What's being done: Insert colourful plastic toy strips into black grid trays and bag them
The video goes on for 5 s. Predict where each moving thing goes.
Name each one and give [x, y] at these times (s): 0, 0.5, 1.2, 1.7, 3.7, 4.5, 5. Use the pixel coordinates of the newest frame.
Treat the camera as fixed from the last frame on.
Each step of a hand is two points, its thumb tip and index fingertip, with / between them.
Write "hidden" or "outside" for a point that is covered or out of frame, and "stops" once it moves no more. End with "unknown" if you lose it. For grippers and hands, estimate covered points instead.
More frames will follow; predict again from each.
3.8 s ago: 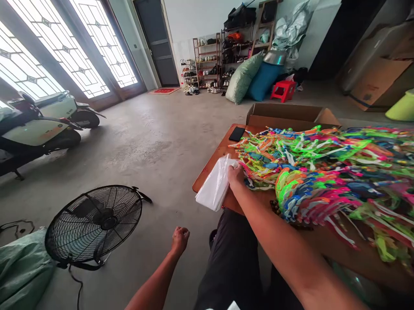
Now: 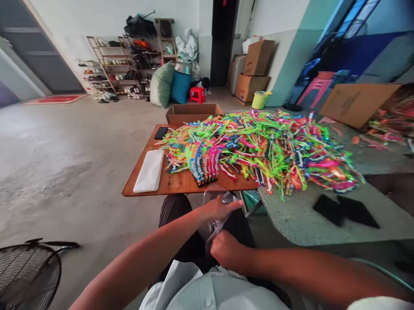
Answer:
clear plastic bag: [215, 215] [212, 206] [208, 214] [215, 212] [270, 199] [197, 232] [198, 223]
right hand: [219, 253]/[217, 254] [240, 225]/[235, 225] [242, 224]/[244, 234] [247, 223]/[248, 227] [251, 246]/[237, 232] [196, 242]/[197, 245] [208, 171]/[196, 145]

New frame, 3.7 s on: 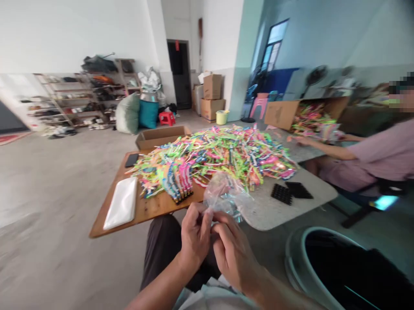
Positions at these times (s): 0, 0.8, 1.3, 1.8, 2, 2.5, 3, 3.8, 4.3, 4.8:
clear plastic bag: [225, 196] [179, 250] [178, 240] [182, 233] [181, 234] [181, 232] [189, 211] [187, 211] [211, 185] [232, 167]
black grid tray filled with colourful strips: [178, 181] [178, 181] [178, 181] [180, 186] [187, 185] [196, 186] [209, 195] [225, 204] [249, 221] [239, 223]
left hand: [209, 213]/[209, 220] [166, 239]/[167, 249] [165, 222]/[166, 234] [180, 207]/[173, 203] [182, 213]/[180, 214] [191, 206]/[192, 207] [188, 197]/[191, 185] [175, 224]/[178, 223] [204, 185]/[206, 187] [229, 188]/[232, 186]
right hand: [218, 239]/[205, 230] [180, 263]/[182, 265] [180, 187]/[165, 166] [181, 180]/[170, 171] [186, 179]/[181, 168] [197, 177]/[198, 168] [219, 192]/[213, 191] [235, 202]/[226, 200] [264, 220]/[250, 216] [256, 223]/[252, 214]

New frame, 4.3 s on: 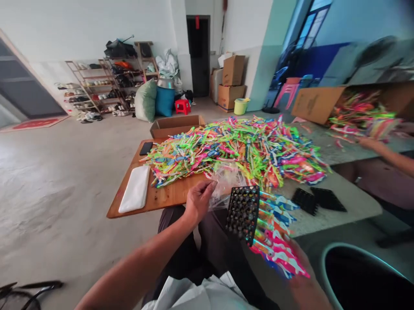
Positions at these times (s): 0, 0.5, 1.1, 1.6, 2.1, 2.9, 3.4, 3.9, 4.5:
clear plastic bag: [224, 184] [250, 168] [224, 163] [211, 186] [198, 188] [197, 205] [205, 192] [203, 198] [194, 210]
black grid tray filled with colourful strips: [262, 226] [252, 227] [243, 199] [225, 197] [217, 204] [206, 214] [209, 200] [205, 201] [202, 216]
left hand: [216, 184]/[217, 185] [245, 192]/[247, 190] [217, 210]/[223, 201] [220, 231]/[225, 236] [203, 200]/[199, 192] [215, 247]/[216, 239] [203, 221]/[202, 222] [216, 252]/[217, 255] [207, 216]/[204, 201]
right hand: [281, 231]/[265, 222] [272, 232]/[267, 220] [260, 207]/[252, 197] [240, 204]/[240, 196] unknown

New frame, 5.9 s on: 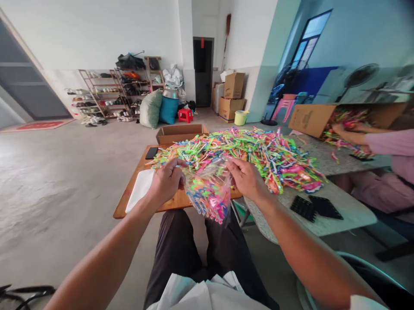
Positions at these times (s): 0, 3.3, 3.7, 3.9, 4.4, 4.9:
black grid tray: [303, 208] [287, 204] [201, 199] [194, 195] stops
left hand: [181, 172]/[187, 168] [157, 186]/[153, 179] [202, 208]/[198, 187] [195, 201]/[190, 186] [190, 202]/[193, 194] [187, 197]/[189, 185]
right hand: [223, 165]/[222, 175] [279, 207]/[285, 205] [205, 192]/[199, 196] [200, 191]/[197, 194] [194, 206]/[195, 195] [202, 200]/[201, 196]

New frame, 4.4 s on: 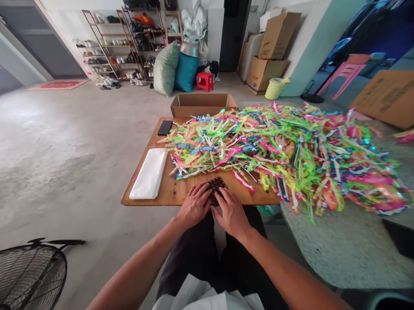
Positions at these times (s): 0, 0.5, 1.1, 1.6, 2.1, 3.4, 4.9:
black grid tray: [217, 190] [219, 193] [224, 189] [221, 190] [225, 192] stops
left hand: [209, 201]/[213, 191] [207, 197]/[210, 181] [216, 198]/[216, 186] [215, 202]/[214, 194] [210, 175]/[213, 175] [191, 188]/[191, 188] [218, 182]/[216, 182]
right hand: [214, 207]/[216, 192] [225, 202]/[224, 196] [220, 201]/[224, 214] [228, 195]/[227, 188] [249, 186]/[249, 188] [270, 128]/[274, 136] [214, 166]/[218, 169]

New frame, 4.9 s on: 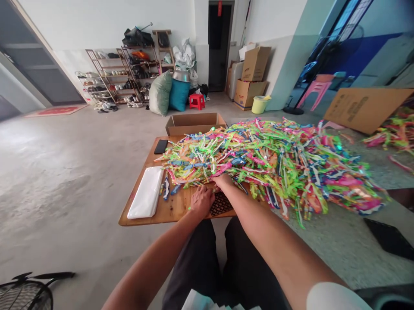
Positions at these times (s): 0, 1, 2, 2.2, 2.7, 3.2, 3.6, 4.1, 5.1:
green plastic toy strip: hidden [189, 193] [211, 208] [213, 209] [202, 190] [202, 181] [203, 180] [209, 179] [212, 182]
yellow-green plastic toy strip: hidden [225, 180] [226, 195] [228, 194] [230, 189] [233, 174] [226, 175] [227, 177] [221, 181]
left hand: [213, 195]/[212, 195] [183, 200]/[190, 193] [205, 210]/[215, 206] [206, 207]/[215, 204] [217, 201]/[216, 206] [211, 194]/[209, 199] [213, 194]/[211, 198] [216, 195]/[214, 198] [215, 197]/[213, 199]
right hand: [208, 180]/[213, 182] [217, 183]/[220, 184] [220, 207]/[222, 208] [220, 210]/[222, 215] [218, 204]/[219, 210] [223, 189]/[224, 188] [218, 191]/[220, 193] [217, 192]/[220, 194] [220, 196]/[217, 196]

